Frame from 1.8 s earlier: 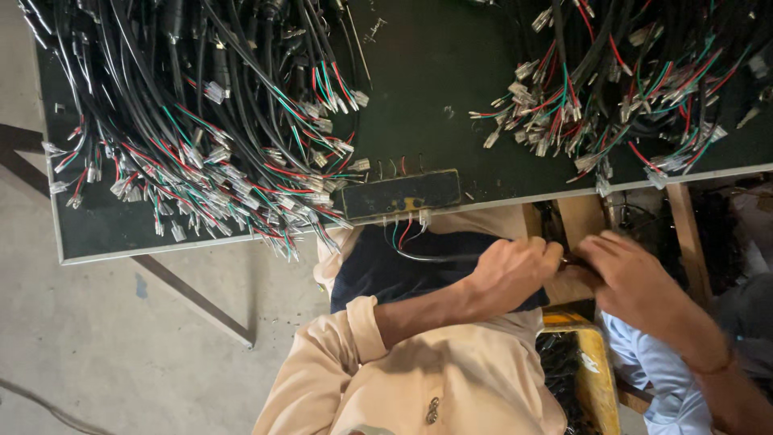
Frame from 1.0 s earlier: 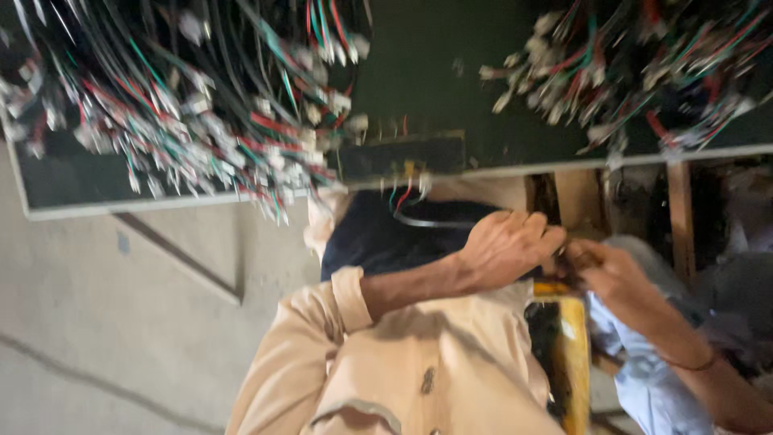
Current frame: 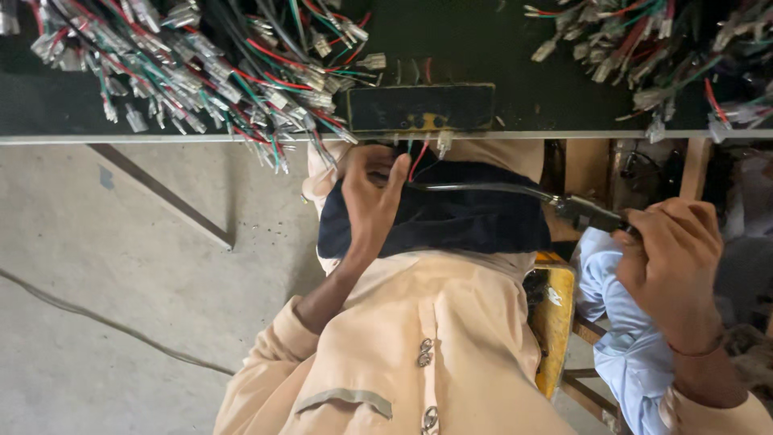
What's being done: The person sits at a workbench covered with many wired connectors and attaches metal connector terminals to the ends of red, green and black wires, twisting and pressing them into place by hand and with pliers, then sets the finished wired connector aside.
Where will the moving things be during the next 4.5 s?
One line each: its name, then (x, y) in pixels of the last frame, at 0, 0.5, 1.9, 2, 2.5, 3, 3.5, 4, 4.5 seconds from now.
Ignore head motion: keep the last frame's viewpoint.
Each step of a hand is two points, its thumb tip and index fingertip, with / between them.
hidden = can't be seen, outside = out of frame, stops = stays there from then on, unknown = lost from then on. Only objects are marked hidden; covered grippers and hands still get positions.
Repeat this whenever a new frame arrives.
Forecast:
black cable with round switch and red, green and black wires: (531, 192) (528, 185) (500, 174) (496, 175) (486, 184) (485, 186) (524, 192) stops
left hand: (409, 154)/(391, 153) (414, 143)/(415, 146) (577, 205)/(587, 187) (575, 217)/(571, 195) (579, 235)/(562, 210) (569, 212)/(572, 198) (411, 158)/(399, 158) (401, 127)/(393, 132) (433, 132)/(437, 140)
right hand: (625, 228)/(631, 222) (624, 221)/(631, 218) (615, 220)/(622, 202) (616, 224)/(617, 202) (599, 223)/(613, 222) (607, 206)/(599, 233) (620, 206)/(611, 227) (623, 204)/(619, 213) (625, 204)/(618, 212)

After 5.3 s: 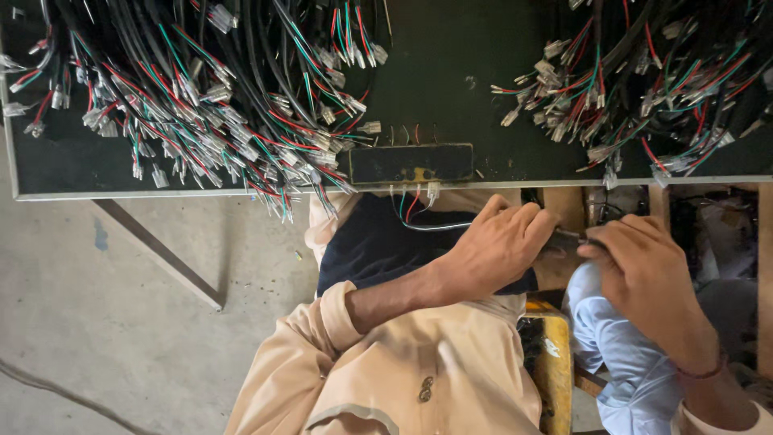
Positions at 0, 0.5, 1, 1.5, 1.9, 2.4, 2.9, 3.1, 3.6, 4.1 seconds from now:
black cable with round switch and red, green and black wires: (553, 240) (506, 235) (499, 228) (493, 221) (491, 223) (521, 246) (497, 269) (500, 330) (459, 306) (421, 192)
left hand: (535, 254)/(547, 225) (422, 229)/(409, 216) (407, 193)/(402, 198) (410, 184)/(410, 184) (405, 185)/(405, 192) (518, 269)/(527, 220) (460, 290)/(482, 262) (452, 344)/(483, 309) (414, 330)/(424, 286) (438, 238)/(427, 193)
right hand: (585, 251)/(590, 239) (582, 260)/(585, 239) (576, 250)/(581, 233) (559, 240)/(569, 226) (559, 241)/(571, 231) (555, 251)/(562, 250) (497, 292)/(511, 242) (480, 349)/(482, 286) (467, 328)/(468, 286) (450, 251)/(460, 208)

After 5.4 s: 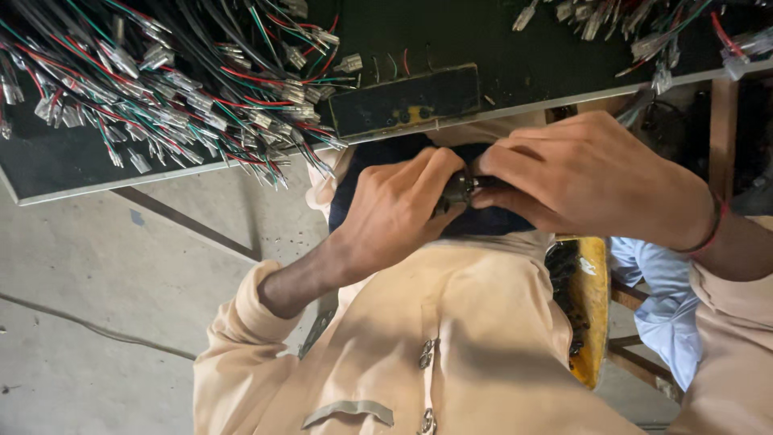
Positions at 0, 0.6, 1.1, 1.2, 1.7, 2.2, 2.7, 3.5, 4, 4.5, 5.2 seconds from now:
black cable with round switch and red, green and black wires: (459, 188) (472, 240) (467, 255) (467, 253) (462, 266) (459, 269) (463, 273) (463, 269) (454, 263) (447, 259) (444, 260)
left hand: (469, 208)/(456, 174) (488, 262)/(479, 242) (485, 275)/(475, 253) (491, 275)/(479, 255) (499, 287)/(479, 263) (496, 286)/(471, 266) (504, 290)/(470, 268) (501, 281)/(462, 255) (497, 286)/(466, 245) (493, 283)/(473, 259) (491, 283)/(468, 263)
right hand: (496, 203)/(505, 175) (477, 227)/(488, 208) (484, 242)/(484, 220) (485, 244)/(483, 219) (468, 251)/(474, 225) (461, 265)/(466, 226) (457, 258)/(466, 226) (453, 244)/(454, 221) (452, 230)/(452, 217) (456, 232)/(463, 216) (460, 225)/(467, 219)

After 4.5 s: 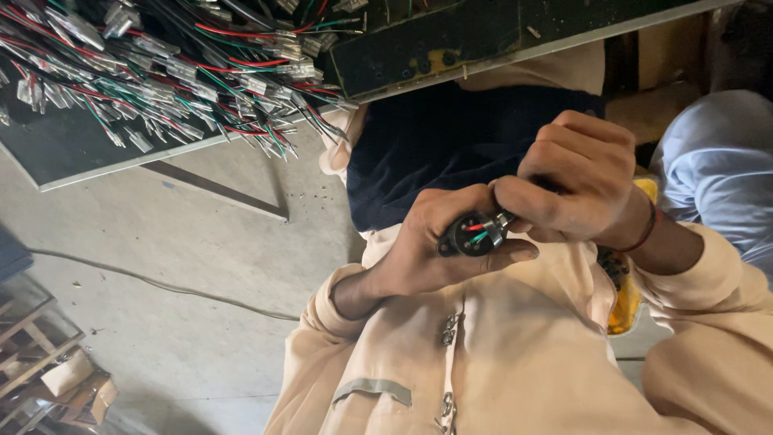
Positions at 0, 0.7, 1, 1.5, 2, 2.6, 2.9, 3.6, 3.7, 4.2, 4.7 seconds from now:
black cable with round switch and red, green and black wires: (475, 234) (471, 235) (472, 234) (473, 233) (473, 234) (474, 230) (469, 228) (464, 223) (456, 221) (475, 212) (488, 246)
left hand: (528, 261)/(505, 233) (525, 260)/(498, 237) (527, 258)/(500, 236) (526, 255)/(506, 229) (524, 252)/(505, 226) (519, 244)/(502, 222) (509, 238)/(493, 220) (506, 251)/(482, 218) (500, 246)/(476, 210) (511, 230)/(486, 194) (513, 267)/(493, 217)
right hand: (485, 202)/(494, 185) (490, 193)/(499, 188) (486, 218)/(499, 186) (485, 229)/(494, 186) (478, 214)/(491, 186) (479, 213)/(487, 184) (474, 218)/(479, 183) (478, 211)/(469, 176) (485, 208)/(470, 174) (503, 196)/(472, 164) (513, 203)/(469, 185)

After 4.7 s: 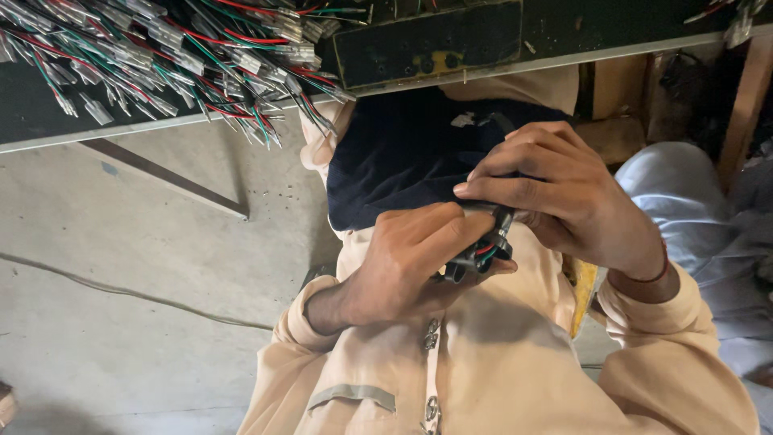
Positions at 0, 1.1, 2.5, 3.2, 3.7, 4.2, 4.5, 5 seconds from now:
black cable with round switch and red, green and black wires: (481, 249) (474, 241) (459, 192) (459, 177) (453, 175) (427, 173) (433, 175) (437, 168)
left hand: (504, 271)/(491, 220) (501, 267)/(490, 217) (458, 208)/(462, 172) (414, 175)/(403, 116) (455, 182)/(464, 178) (412, 139)/(425, 132) (420, 125)/(434, 118) (431, 104)/(426, 103)
right hand: (503, 209)/(467, 188) (508, 222)/(490, 189) (480, 213)/(482, 192) (601, 208)/(579, 170) (492, 169)/(483, 137) (472, 124)/(450, 129) (465, 91)/(450, 95) (468, 74)/(455, 84)

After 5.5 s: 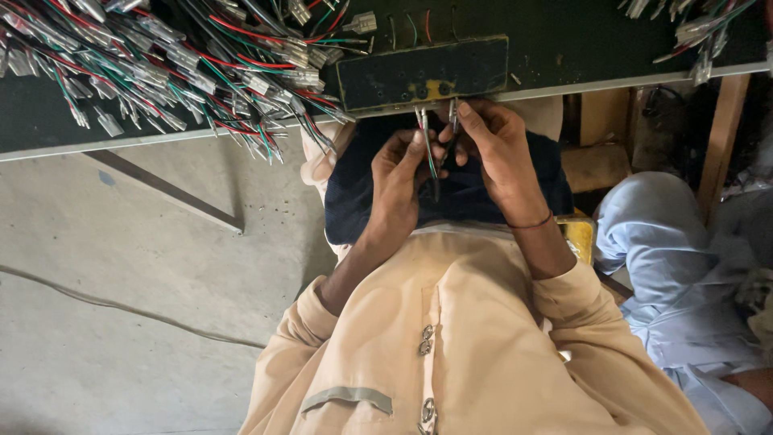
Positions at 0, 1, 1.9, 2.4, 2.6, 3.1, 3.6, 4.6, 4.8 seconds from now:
black cable with round switch and red, green and black wires: (436, 188) (436, 192) (434, 190) (429, 177) (430, 173) (433, 176) (432, 180) stops
left hand: (421, 129)/(433, 133) (427, 132)/(434, 135) (428, 127)/(437, 134) (426, 108)/(427, 107) (418, 111)/(420, 112) (432, 120)/(425, 114) (418, 128)/(415, 127) (418, 131)/(411, 130) (416, 129)/(409, 129)
right hand: (460, 100)/(445, 110) (458, 103)/(443, 113) (459, 102)/(443, 111) (429, 115)/(424, 125) (427, 111)/(421, 112) (442, 111)/(435, 120) (452, 99)/(432, 110) (453, 94)/(431, 105) (453, 92)/(431, 106)

